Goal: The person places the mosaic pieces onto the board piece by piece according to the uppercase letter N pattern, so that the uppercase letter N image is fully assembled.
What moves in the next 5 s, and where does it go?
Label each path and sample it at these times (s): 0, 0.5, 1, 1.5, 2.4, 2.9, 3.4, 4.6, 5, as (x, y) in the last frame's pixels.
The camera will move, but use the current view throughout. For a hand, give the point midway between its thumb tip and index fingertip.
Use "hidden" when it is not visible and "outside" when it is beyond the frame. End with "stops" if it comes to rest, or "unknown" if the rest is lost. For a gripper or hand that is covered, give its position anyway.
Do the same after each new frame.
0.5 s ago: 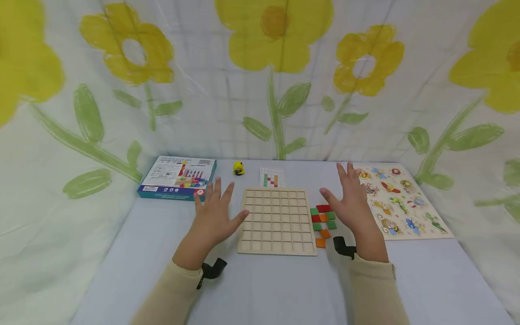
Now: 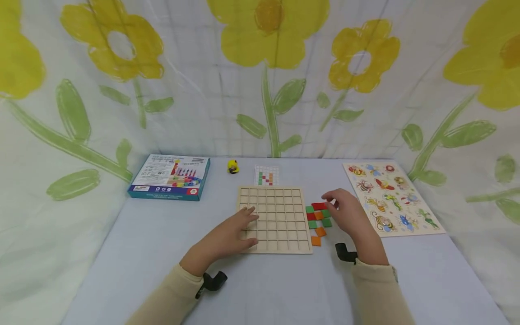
orange square tile: (318, 216) (318, 216) (320, 216) (294, 203) (280, 207) stops
orange square tile: (321, 232) (321, 232) (321, 232) (321, 232) (321, 232) (321, 232) (321, 232) (321, 233) (308, 217)
right hand: (320, 201) (314, 216) (317, 217) (294, 202) (278, 205) (279, 204) (317, 210) (318, 233) (307, 216)

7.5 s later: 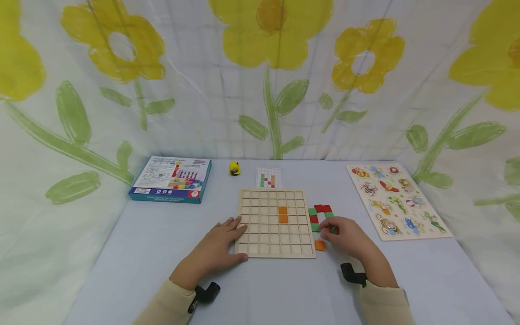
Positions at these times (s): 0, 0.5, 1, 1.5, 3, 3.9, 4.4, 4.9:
orange square tile: (320, 246) (319, 244) (320, 239) (296, 220) (284, 228) stops
right hand: (316, 233) (314, 246) (318, 239) (296, 219) (281, 228) (318, 206) stops

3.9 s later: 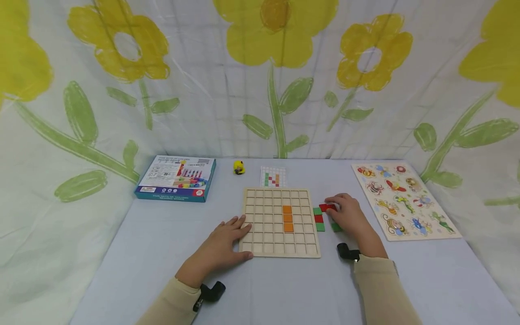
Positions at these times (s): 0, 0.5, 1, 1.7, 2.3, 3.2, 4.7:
red square tile: (323, 208) (324, 208) (324, 207) (288, 233) (289, 237) stops
right hand: (323, 206) (322, 207) (322, 207) (288, 232) (287, 235) (287, 240) (332, 208)

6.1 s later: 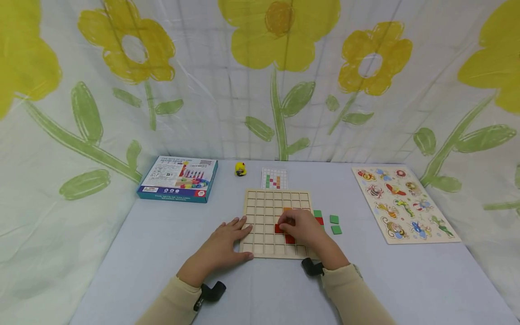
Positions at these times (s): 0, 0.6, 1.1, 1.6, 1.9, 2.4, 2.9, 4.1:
red square tile: (320, 221) (320, 221) (320, 221) (320, 221) (320, 221) (320, 220) (312, 213) (269, 217)
right hand: (276, 227) (275, 228) (307, 207) (320, 220) (320, 220) (319, 218) (311, 209) (264, 214)

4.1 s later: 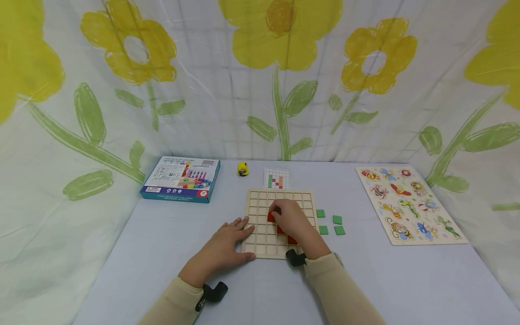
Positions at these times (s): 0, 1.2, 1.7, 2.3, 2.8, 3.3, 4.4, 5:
green square tile: (320, 213) (320, 213) (320, 213) (321, 213) (285, 203) (263, 207) stops
right hand: (266, 214) (285, 205) (316, 210) (316, 212) (283, 200) (258, 204) (263, 205) (329, 209)

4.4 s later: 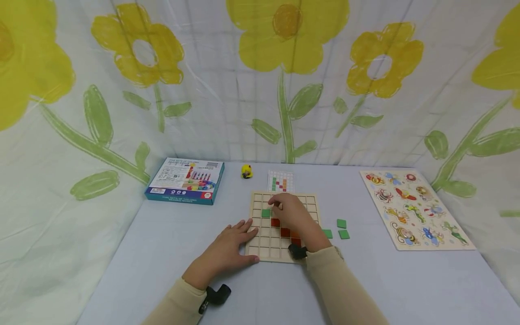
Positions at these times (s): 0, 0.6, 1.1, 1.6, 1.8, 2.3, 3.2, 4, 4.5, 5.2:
green square tile: (341, 223) (341, 223) (340, 223) (339, 218) (319, 211) (266, 218) stops
green square tile: (344, 235) (344, 235) (344, 235) (344, 235) (344, 235) (344, 235) (344, 235) (343, 234) (342, 234) (307, 223)
right hand: (267, 207) (334, 212) (337, 223) (335, 215) (318, 209) (264, 215) (262, 222) (320, 216) (339, 234) (307, 222)

